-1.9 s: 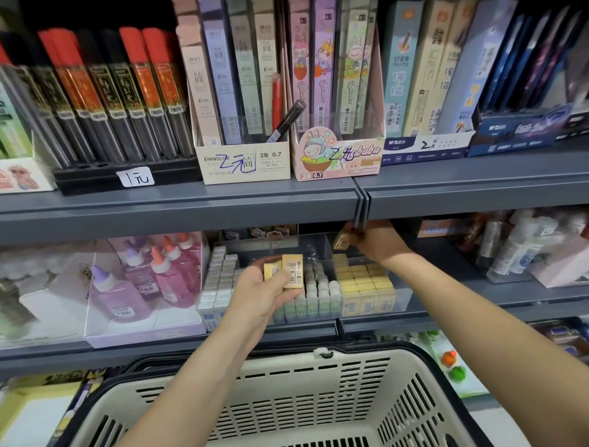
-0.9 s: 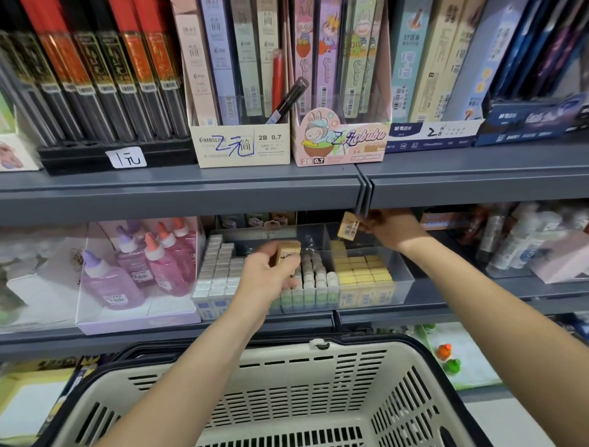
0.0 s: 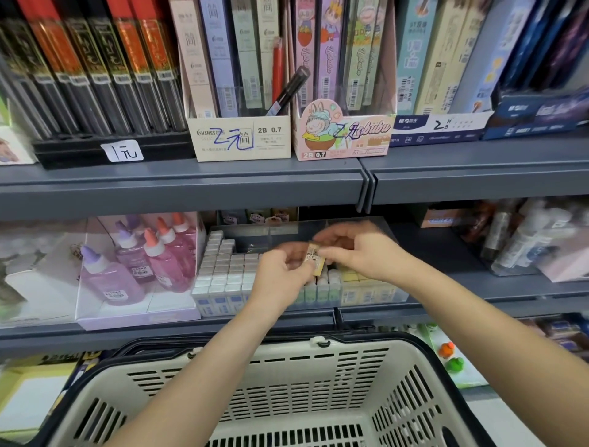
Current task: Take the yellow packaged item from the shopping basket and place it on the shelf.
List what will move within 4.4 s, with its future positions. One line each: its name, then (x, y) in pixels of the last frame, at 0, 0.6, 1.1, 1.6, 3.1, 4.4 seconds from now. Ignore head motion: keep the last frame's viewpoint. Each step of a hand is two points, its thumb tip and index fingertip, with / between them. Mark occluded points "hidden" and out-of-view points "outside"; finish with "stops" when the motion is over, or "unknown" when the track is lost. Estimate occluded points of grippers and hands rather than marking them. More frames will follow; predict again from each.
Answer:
yellow packaged eraser: (315, 259) (348, 217) (341, 214) (337, 229) stops
left hand: (313, 261)/(315, 248) (306, 284)/(288, 260) (305, 284)/(290, 260) (306, 284)/(291, 260) outside outside/(211, 441)
right hand: (314, 250)/(312, 244) (359, 208)/(360, 203) (349, 204)/(353, 200) (342, 222)/(336, 218) outside outside

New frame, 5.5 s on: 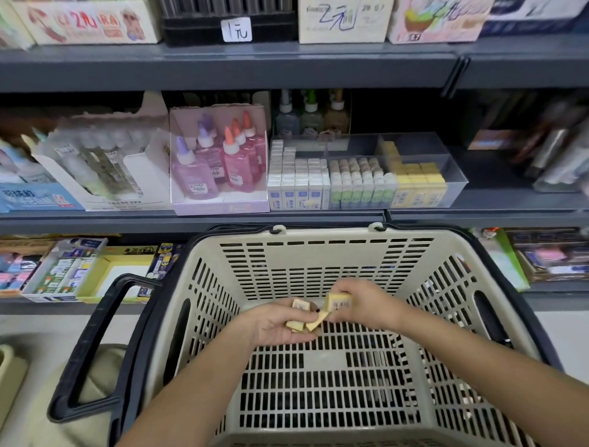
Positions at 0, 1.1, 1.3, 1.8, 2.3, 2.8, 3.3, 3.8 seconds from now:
yellow packaged eraser: (339, 301) (417, 133) (408, 156) (409, 159) stops
yellow packaged eraser: (301, 305) (371, 188) (368, 190) (384, 180) (415, 138) (404, 153) (405, 155) (406, 157)
yellow packaged eraser: (316, 321) (355, 187) (350, 193) (365, 181) (362, 181) (365, 169) (379, 171) (415, 141)
yellow packaged eraser: (294, 325) (353, 174) (350, 179) (365, 166) (357, 162) (357, 153) (369, 154) (371, 148)
left hand: (320, 320)/(323, 309) (374, 189)/(368, 171) (371, 194)/(364, 175) (385, 181)/(381, 164) (376, 164)/(370, 160) (374, 158)/(369, 150) (389, 147)/(383, 153) (370, 146)/(375, 134)
right hand: (328, 315)/(330, 303) (428, 122)/(426, 125) (412, 148)/(405, 151) (385, 155)/(382, 164) (420, 126)/(423, 136) (403, 141)/(397, 146) (384, 160)/(383, 155) (422, 133)/(419, 136)

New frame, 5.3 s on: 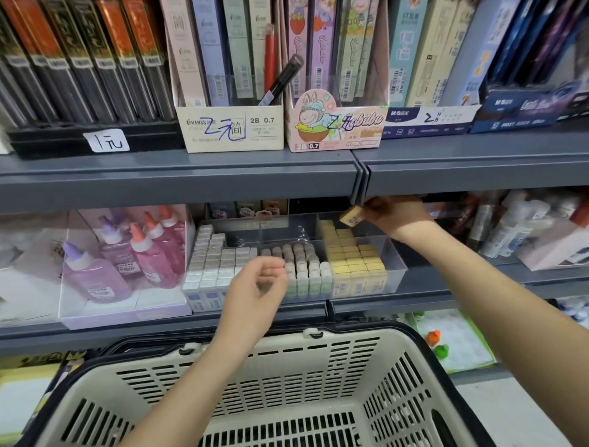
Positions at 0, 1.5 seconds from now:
yellow packaged eraser: (352, 217) (346, 228)
left hand: (288, 274)/(288, 262) (213, 280)/(211, 266)
right hand: (362, 208)/(361, 212) (349, 217)/(342, 220)

